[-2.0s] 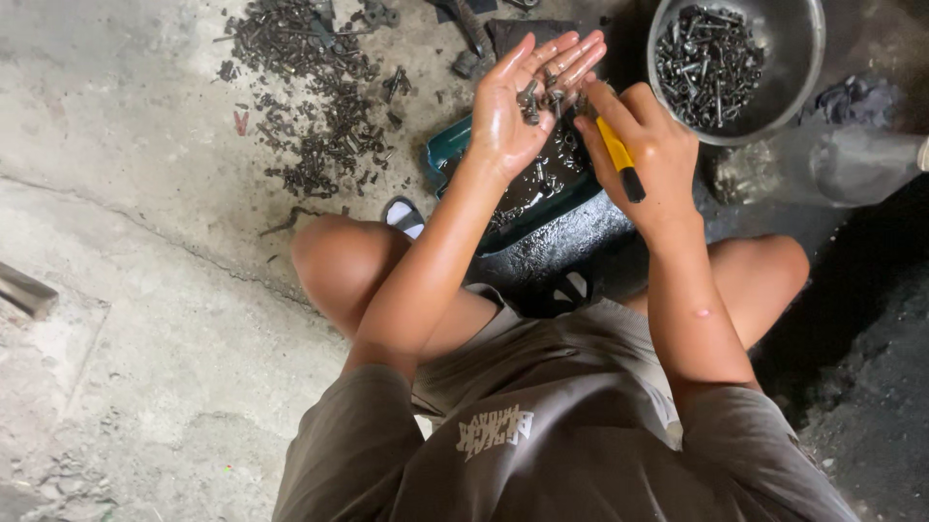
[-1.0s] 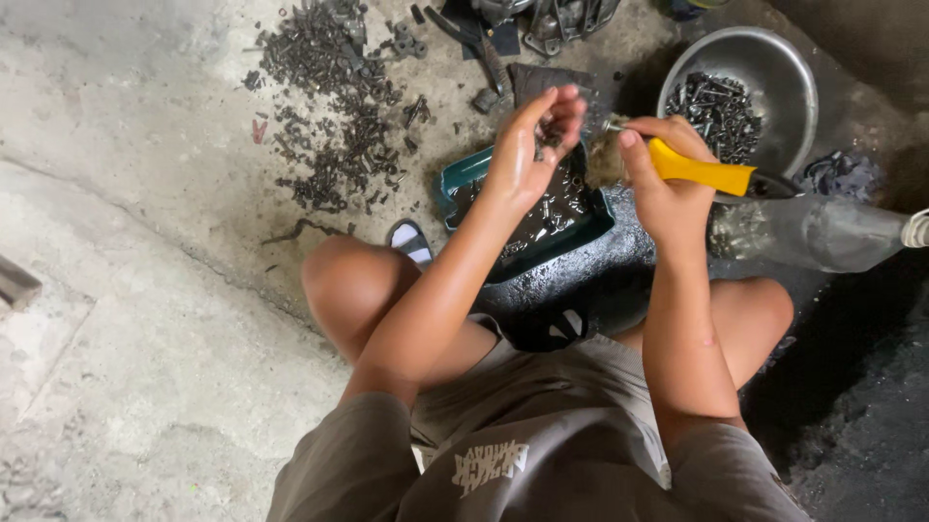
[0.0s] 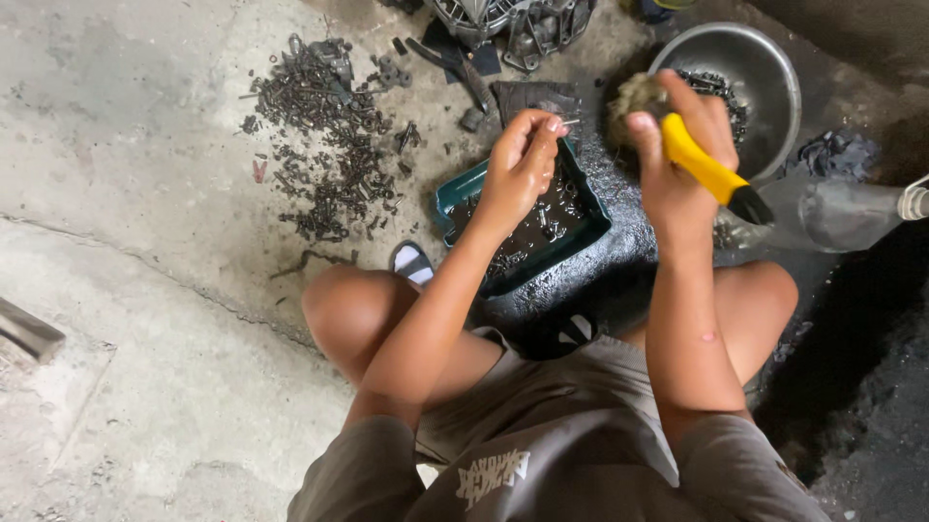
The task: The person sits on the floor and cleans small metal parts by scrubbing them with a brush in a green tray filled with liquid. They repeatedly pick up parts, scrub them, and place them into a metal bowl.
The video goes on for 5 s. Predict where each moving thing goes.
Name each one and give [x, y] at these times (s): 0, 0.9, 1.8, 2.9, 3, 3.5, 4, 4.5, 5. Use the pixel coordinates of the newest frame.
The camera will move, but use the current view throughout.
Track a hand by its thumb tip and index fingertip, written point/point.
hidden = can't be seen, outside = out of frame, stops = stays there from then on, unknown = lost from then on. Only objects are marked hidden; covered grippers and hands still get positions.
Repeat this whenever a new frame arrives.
yellow-handled brush: [688, 148] [618, 158] [754, 160] [604, 187] [616, 182] [655, 160] [668, 162] [704, 207] [698, 208]
small metal ring washer: hidden hidden hidden [554, 162] [563, 157] [584, 150] [600, 150] [618, 156] [637, 162]
left hand: [555, 122]/[563, 135] [538, 114]/[550, 130] [508, 104]/[561, 121] [507, 112]/[546, 112] [513, 114]/[544, 117] [569, 148]/[581, 145] [566, 143]/[568, 141] [586, 142]/[588, 154] [612, 168]/[619, 170]
right hand: [620, 120]/[646, 90] [580, 130]/[592, 95] [735, 141]/[740, 140] [559, 169]/[564, 162] [570, 165]/[575, 157] [594, 155]/[597, 150] [609, 158]/[614, 154] [666, 188]/[666, 190] [647, 173]/[651, 170]

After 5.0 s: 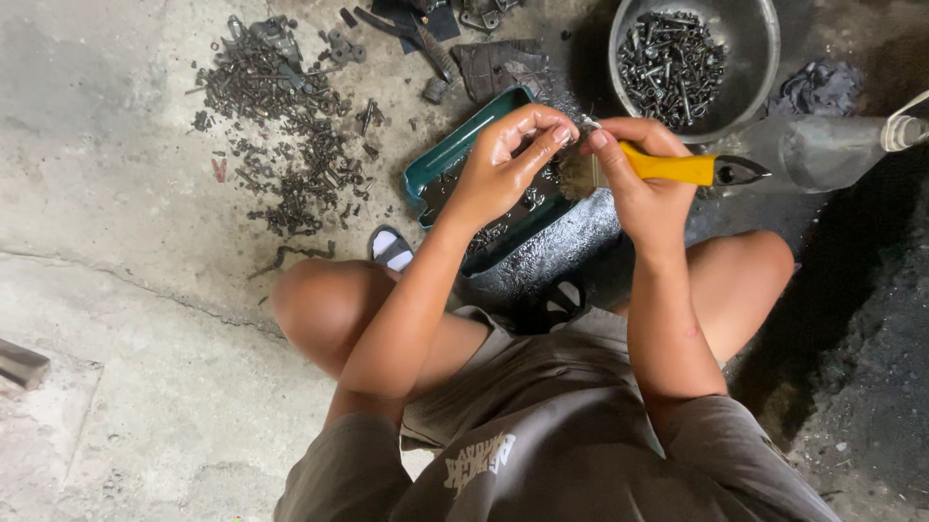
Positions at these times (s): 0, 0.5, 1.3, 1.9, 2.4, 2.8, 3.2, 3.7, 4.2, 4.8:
yellow-handled brush: [656, 167] [699, 142] [781, 148] [676, 185] [685, 187] [758, 162] [814, 81] [598, 173] [731, 74] [561, 177]
handful of small nuts and bolts: hidden [503, 138] [493, 149] hidden hidden hidden hidden hidden [491, 156] [491, 145]
small metal ring washer: [589, 123] [640, 116] [729, 123] [626, 131] [637, 130] [711, 131] hidden hidden hidden hidden
left hand: [561, 133]/[571, 134] [547, 123]/[549, 127] [528, 135]/[527, 141] [587, 157]/[588, 159] [619, 151]/[618, 145] [579, 112]/[590, 121] [532, 106]/[545, 112] [549, 118]/[556, 131] [487, 97]/[524, 121] [436, 79]/[519, 59]
right hand: [600, 135]/[604, 130] [653, 123]/[651, 123] [737, 126]/[736, 130] [636, 139]/[639, 143] [645, 137]/[648, 141] [717, 130]/[717, 137] [776, 63]/[774, 52] [551, 141]/[565, 112] [701, 65]/[712, 70] [522, 157]/[522, 123]

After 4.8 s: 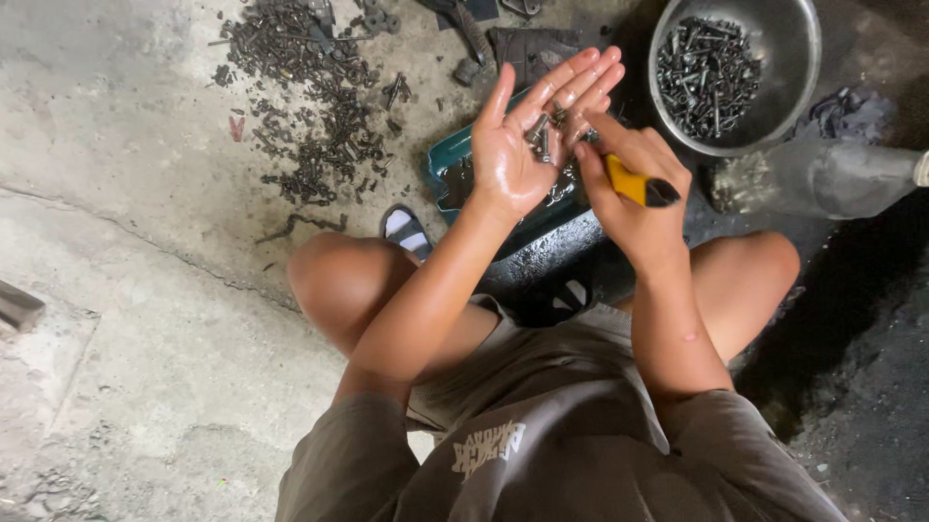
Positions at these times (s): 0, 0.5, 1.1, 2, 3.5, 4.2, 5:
yellow-handled brush: [621, 177] [578, 171] [813, 95] [560, 172] [831, 80] [799, 137] [732, 167]
handful of small nuts and bolts: [549, 136] [542, 142] [526, 139] [523, 133] hidden hidden hidden
short dark bolt: hidden hidden [530, 142] [523, 131] hidden [592, 117] hidden
left hand: [504, 62]/[592, 52] [529, 81]/[587, 69] [505, 70]/[571, 62] [492, 73]/[549, 101] [552, 101]/[558, 132] [587, 100]/[584, 137] [592, 105]/[586, 141]
right hand: [583, 151]/[591, 118] [562, 131]/[560, 106] [791, 53]/[795, 57] [526, 157]/[542, 139] [780, 61]/[781, 61] [753, 88]/[724, 87] [691, 83]/[666, 104]

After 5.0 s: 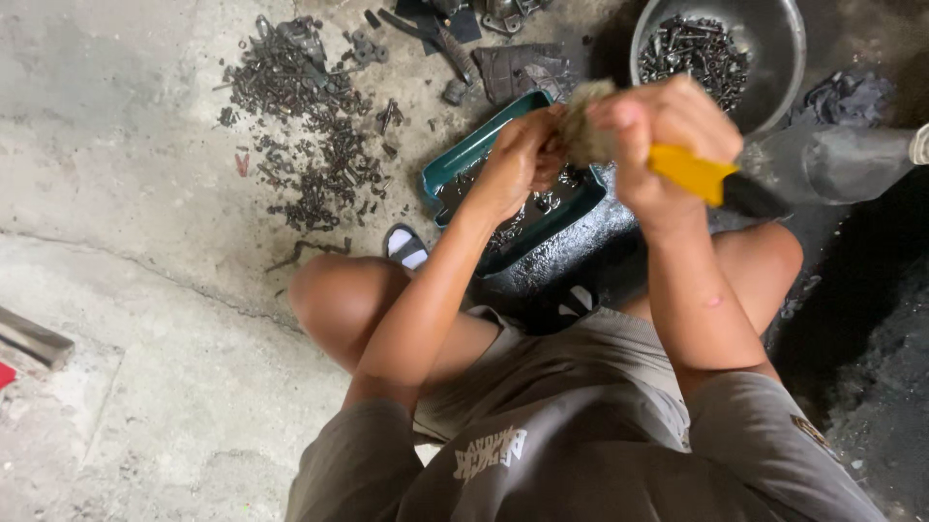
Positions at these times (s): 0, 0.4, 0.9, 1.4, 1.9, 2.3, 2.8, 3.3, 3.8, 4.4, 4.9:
yellow-handled brush: [674, 162] [632, 142] [564, 157] [524, 196] [628, 112] [639, 108] [620, 84] [629, 45] [609, 60] [612, 87] [552, 126]
short dark bolt: hidden hidden [523, 118] [515, 100] [524, 113] [523, 109] [525, 113] [527, 116] hidden hidden [528, 105]
left hand: [553, 114]/[551, 148] [546, 118]/[553, 143] [508, 112]/[517, 128] [502, 90]/[502, 117] [516, 100]/[507, 138] [516, 101]/[518, 126] [526, 114]/[530, 135] [525, 108]/[519, 135] [519, 101]/[522, 129] [511, 97]/[516, 118] [515, 89]/[531, 116]
right hand: [621, 87]/[607, 108] [614, 64]/[596, 93] [543, 139]/[541, 145] [505, 187]/[519, 187] [614, 103]/[603, 100] [582, 93]/[574, 109] [584, 46]/[575, 58] [577, 41]/[567, 57] [569, 41]/[567, 68] [583, 41]/[575, 66] [530, 116]/[528, 92]

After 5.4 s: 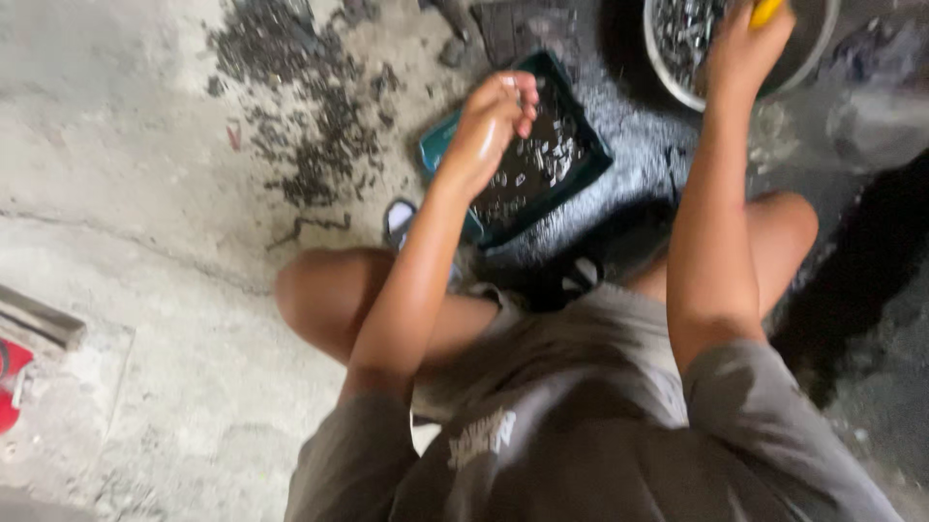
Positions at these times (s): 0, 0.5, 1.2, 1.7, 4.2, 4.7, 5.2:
yellow-handled brush: [554, 130] [554, 150] [649, 88] [619, 75] [651, 108] [689, 8] outside
small silver nut: [509, 83] [530, 89] [521, 79] hidden hidden hidden hidden
left hand: [518, 96]/[531, 84] [518, 76]/[545, 80] [511, 72]/[528, 83] [513, 87]/[518, 91] [522, 141]/[515, 126] [512, 154]/[506, 132] unknown

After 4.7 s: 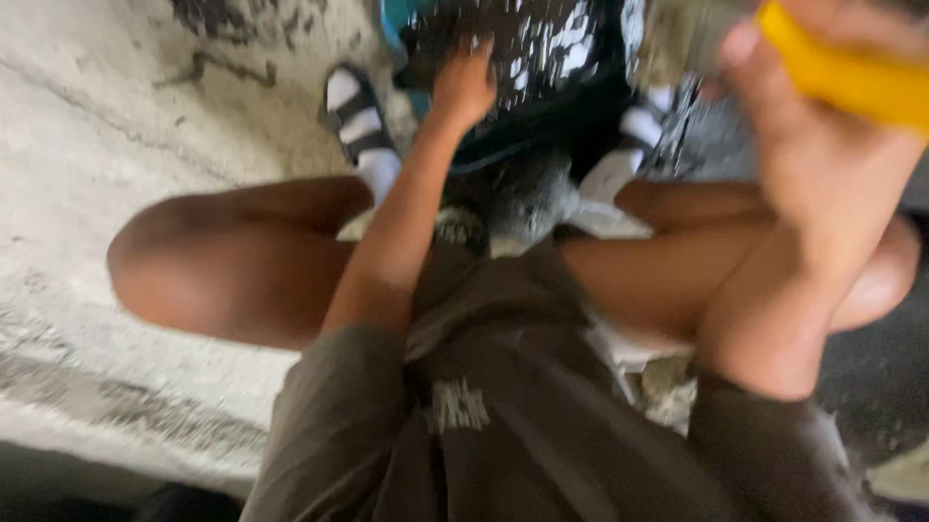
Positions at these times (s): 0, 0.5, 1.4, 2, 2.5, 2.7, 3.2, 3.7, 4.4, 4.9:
yellow-handled brush: [798, 61] outside [724, 72] [723, 80] [711, 76] [732, 80] [825, 55] [836, 77] [686, 118] [704, 138]
threaded cylindrical metal fitting: hidden hidden hidden hidden hidden [514, 80] [602, 38] [596, 41] [581, 29] [580, 24]
right hand: [736, 47]/[756, 24] outside [683, 69]/[680, 29] [696, 89]/[699, 52] [679, 79]/[682, 42] [684, 79]/[687, 35] [755, 29]/outside [778, 32]/[777, 5] [650, 80]/[653, 64] [660, 82]/[670, 73]

